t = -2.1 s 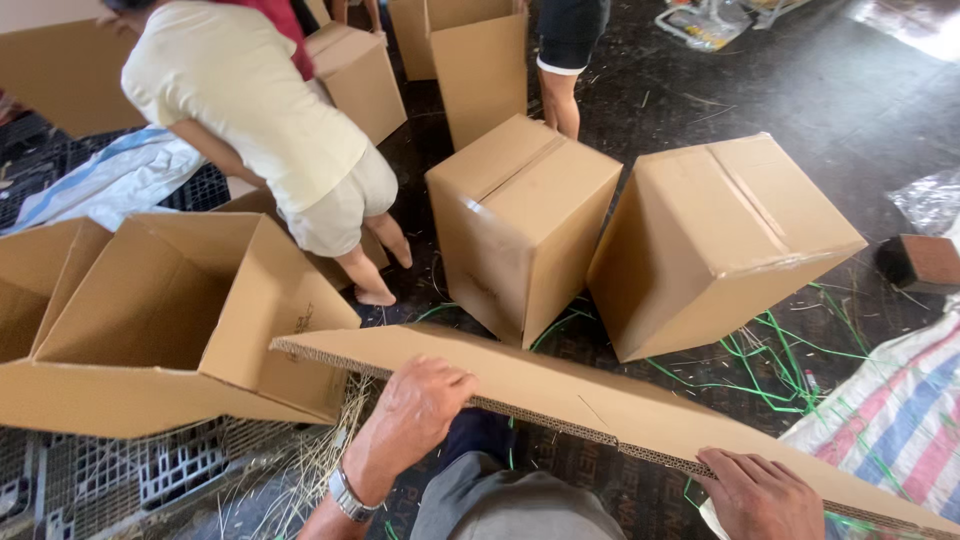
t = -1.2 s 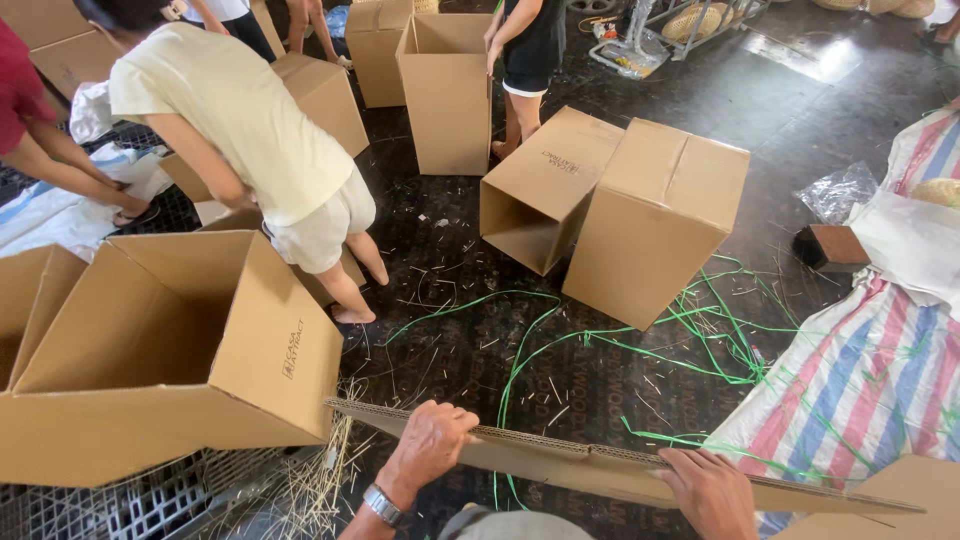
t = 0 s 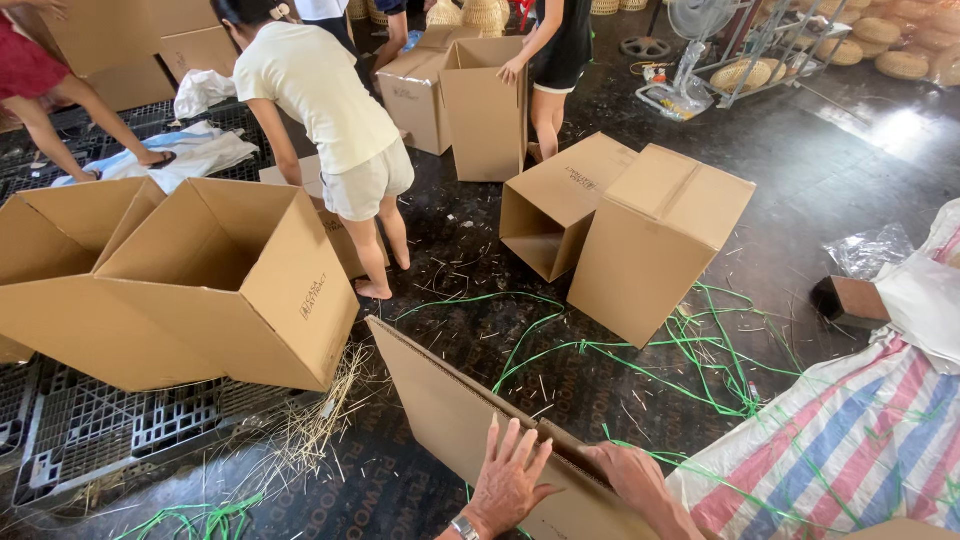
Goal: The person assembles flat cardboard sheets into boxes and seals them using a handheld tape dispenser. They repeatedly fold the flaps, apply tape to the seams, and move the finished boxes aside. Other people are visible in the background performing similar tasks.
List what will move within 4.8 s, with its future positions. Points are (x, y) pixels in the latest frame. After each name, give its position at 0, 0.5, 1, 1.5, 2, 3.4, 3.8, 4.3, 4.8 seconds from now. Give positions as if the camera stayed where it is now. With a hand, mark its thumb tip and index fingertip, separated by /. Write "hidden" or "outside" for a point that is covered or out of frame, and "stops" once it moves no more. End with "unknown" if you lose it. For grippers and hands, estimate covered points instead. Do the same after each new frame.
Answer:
brown cardboard box: (518, 450) (540, 466) (590, 463) (583, 460) (594, 464) (596, 489) (603, 480) (613, 487) (613, 463)
left hand: (557, 492)/(549, 443) (522, 497)/(513, 498) (440, 476)/(431, 474) (496, 527)/(481, 497) outside (571, 503)/(579, 460) (555, 501)/(569, 467) (484, 392)/(477, 363) (560, 431)/(554, 387)
right hand: (595, 451)/(581, 446) (616, 437)/(629, 466) (745, 465)/(754, 471) (738, 475)/(744, 486) (669, 414)/(711, 367) (574, 502)/(604, 483) (559, 504)/(594, 481) outside outside/(701, 521)

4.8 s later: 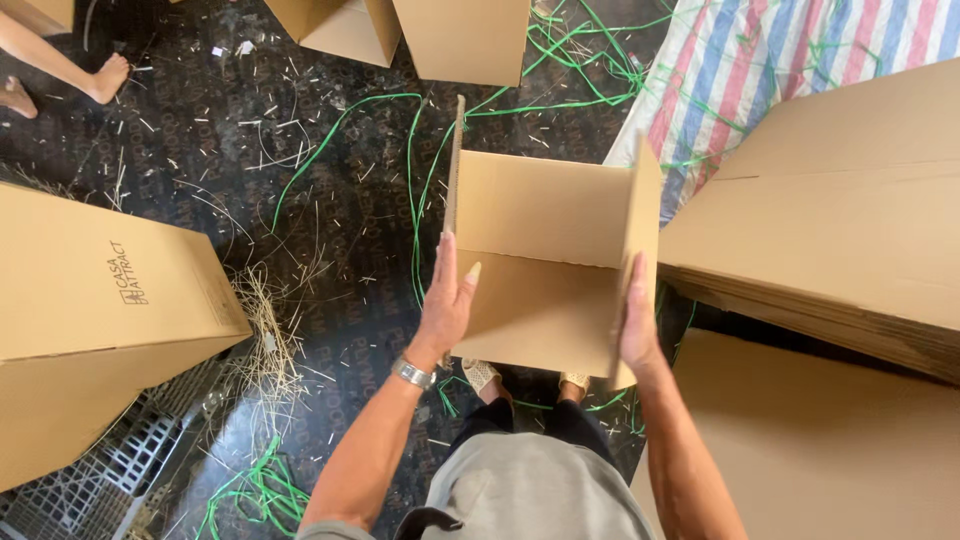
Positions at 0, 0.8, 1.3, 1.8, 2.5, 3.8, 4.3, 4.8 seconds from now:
brown cardboard box: (543, 258) (534, 268) (534, 286) (547, 275) (542, 282) (490, 288) (513, 293) (526, 279)
red handheld tape dispenser: hidden hidden hidden hidden hidden outside (900, 248) (624, 153)
left hand: (476, 272)/(448, 231) (537, 307)/(517, 274) (544, 369)/(479, 392) (475, 269)/(423, 256) (474, 274)/(429, 269) (446, 296)/(423, 315) (443, 290)/(424, 294) (445, 282)/(414, 284)
right hand: (637, 284)/(638, 255) (552, 260)/(560, 217) (526, 206)/(524, 164) (616, 253)/(660, 237) (609, 227)/(649, 183) outside outside (592, 214)/(591, 197)

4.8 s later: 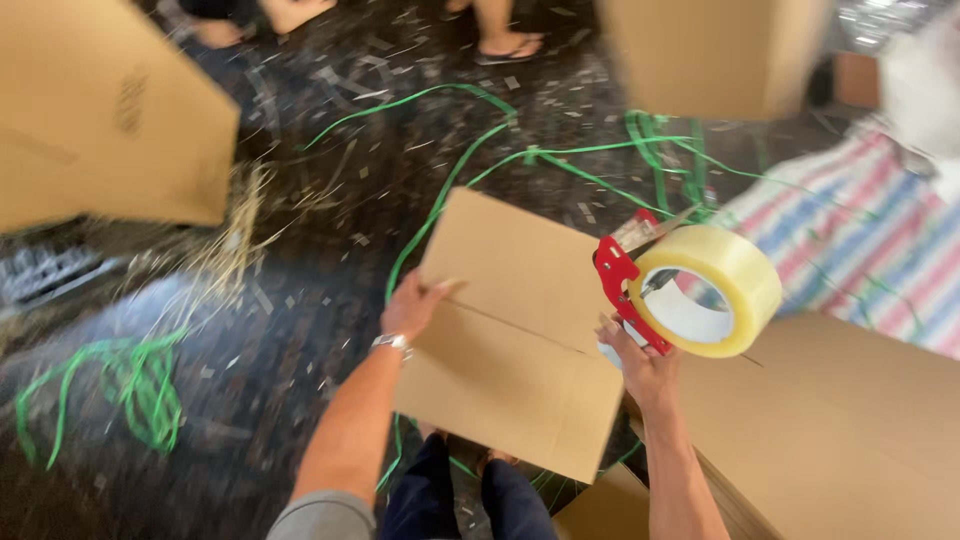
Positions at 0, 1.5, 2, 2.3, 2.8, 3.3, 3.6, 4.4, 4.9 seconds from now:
red handheld tape dispenser: (678, 293) (503, 288) (521, 280) (535, 265) (531, 244) (564, 229) (572, 216) (564, 209) (556, 208)
left hand: (444, 284)/(416, 266) (429, 275)/(438, 290) (434, 273)/(444, 267) (463, 296)/(452, 248) (463, 274)/(438, 232) (454, 261)/(430, 226) (469, 279)/(445, 237) (483, 255)/(459, 201) (482, 243)/(467, 187)
right hand: (613, 323)/(622, 308) (473, 312)/(473, 304) (482, 307)/(482, 301) (494, 291)/(491, 299) (484, 278)/(491, 250) (518, 278)/(519, 272) (527, 269)/(523, 265) (542, 257)/(529, 262) (526, 262)/(502, 249)

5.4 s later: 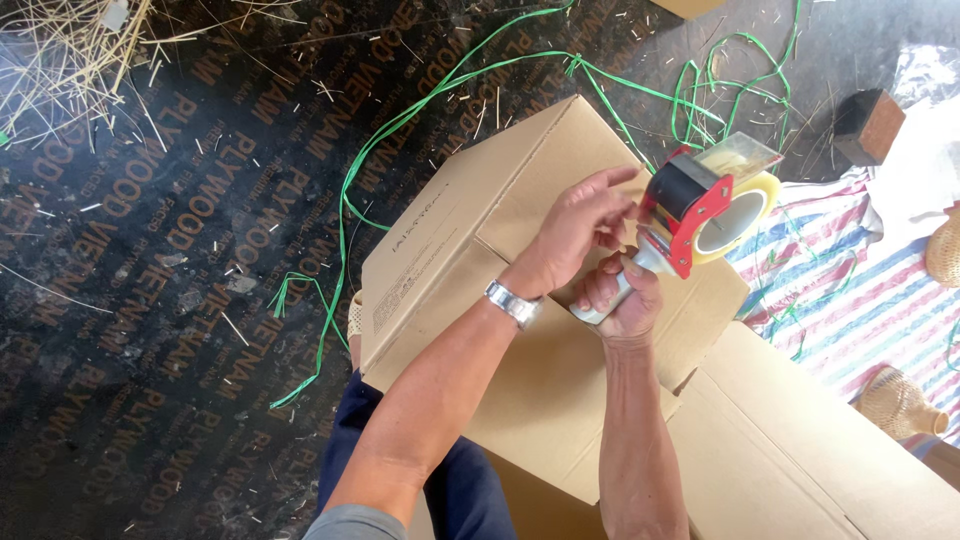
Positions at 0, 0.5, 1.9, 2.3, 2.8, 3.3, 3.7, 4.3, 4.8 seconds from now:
brown cardboard box: (552, 303) (552, 303) (552, 303) (552, 303) (552, 303) (552, 303) (552, 303) (533, 285) (531, 286)
red handheld tape dispenser: (702, 218) (677, 214) (543, 252) (544, 229) (523, 228) (493, 229) (467, 211) (466, 230) (506, 260)
left hand: (620, 196)/(636, 174) (571, 190)/(580, 180) (472, 210)/(469, 221) (473, 198)/(472, 197) (468, 216)/(475, 207) (436, 238)/(441, 225) (452, 273)/(428, 230) (421, 251)/(400, 215) (439, 185)/(418, 166)
right hand: (637, 269)/(614, 270) (607, 272)/(602, 267) (535, 289)/(543, 261) (535, 277)/(545, 270) (525, 276)/(535, 264) (508, 275)/(520, 269) (489, 264)/(502, 257) (504, 283)/(513, 272) (528, 303)/(552, 309)

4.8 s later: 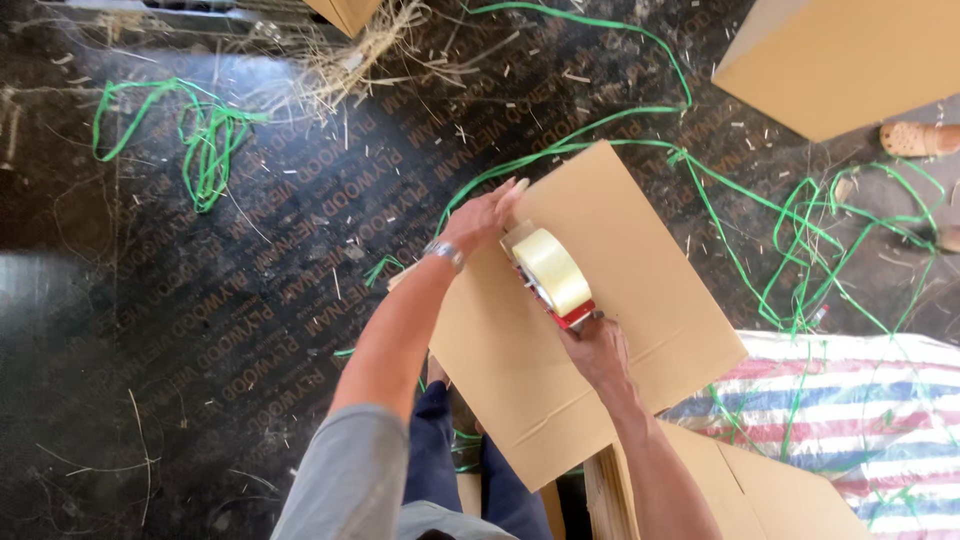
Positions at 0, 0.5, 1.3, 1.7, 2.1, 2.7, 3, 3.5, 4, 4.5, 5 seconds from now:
brown cardboard box: (570, 312) (568, 281) (585, 328) (576, 322) (587, 341) (621, 288) stops
red handheld tape dispenser: (552, 279) (622, 404) (637, 487) (614, 489) (610, 533) outside outside outside (598, 509) (687, 393) (673, 370)
left hand: (511, 198)/(504, 181) (524, 181)/(513, 170) (566, 268)/(573, 232) (596, 461)/(632, 418) (601, 454)/(641, 420) (536, 475)/(547, 460) (618, 464)/(582, 468) (664, 479)/(659, 485) (682, 382)/(670, 382) (764, 323)/(747, 315) (698, 327)/(702, 315)
right hand: (559, 323)/(582, 338) (625, 450)/(639, 433) (643, 509)/(652, 485) (612, 497)/(620, 477) outside outside outside outside (567, 496)/(570, 494) (642, 384)/(635, 386) (629, 368)/(630, 376)

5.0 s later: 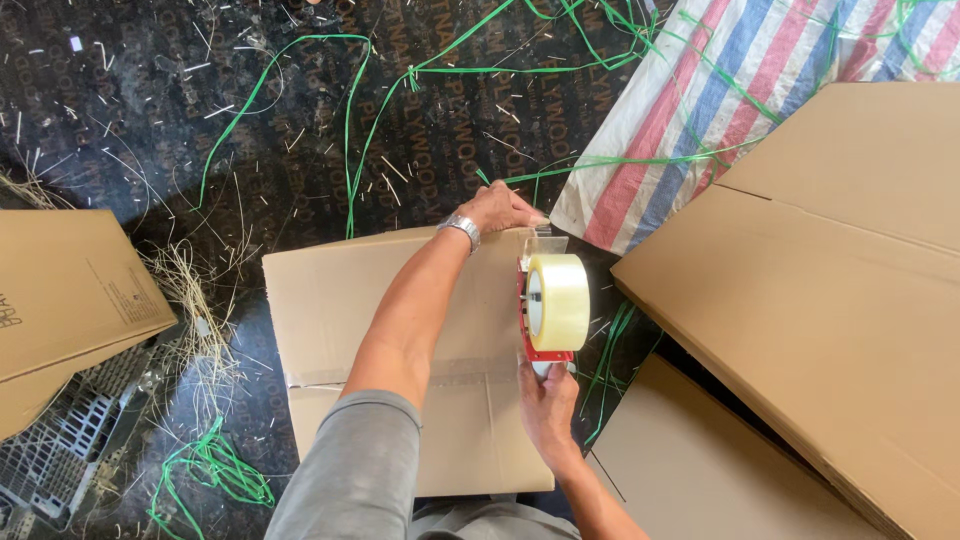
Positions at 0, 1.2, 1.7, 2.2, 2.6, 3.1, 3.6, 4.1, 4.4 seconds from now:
brown cardboard box: (413, 364) (430, 306) (434, 315) (440, 326) (444, 336) (445, 311) (421, 310) (428, 312) (441, 318)
red handheld tape dispenser: (552, 305) (593, 511) (575, 502) (556, 495) (552, 455) outside (530, 425) (460, 369) (460, 369)
left hand: (537, 224)/(532, 204) (540, 158)/(526, 157) unknown
right hand: (524, 360)/(536, 356) (568, 524)/(582, 506) (550, 522)/(563, 507) (536, 487)/(542, 474) (524, 474)/(526, 470) outside (505, 460)/(508, 450) (513, 391)/(564, 360) (522, 303)/(580, 266)

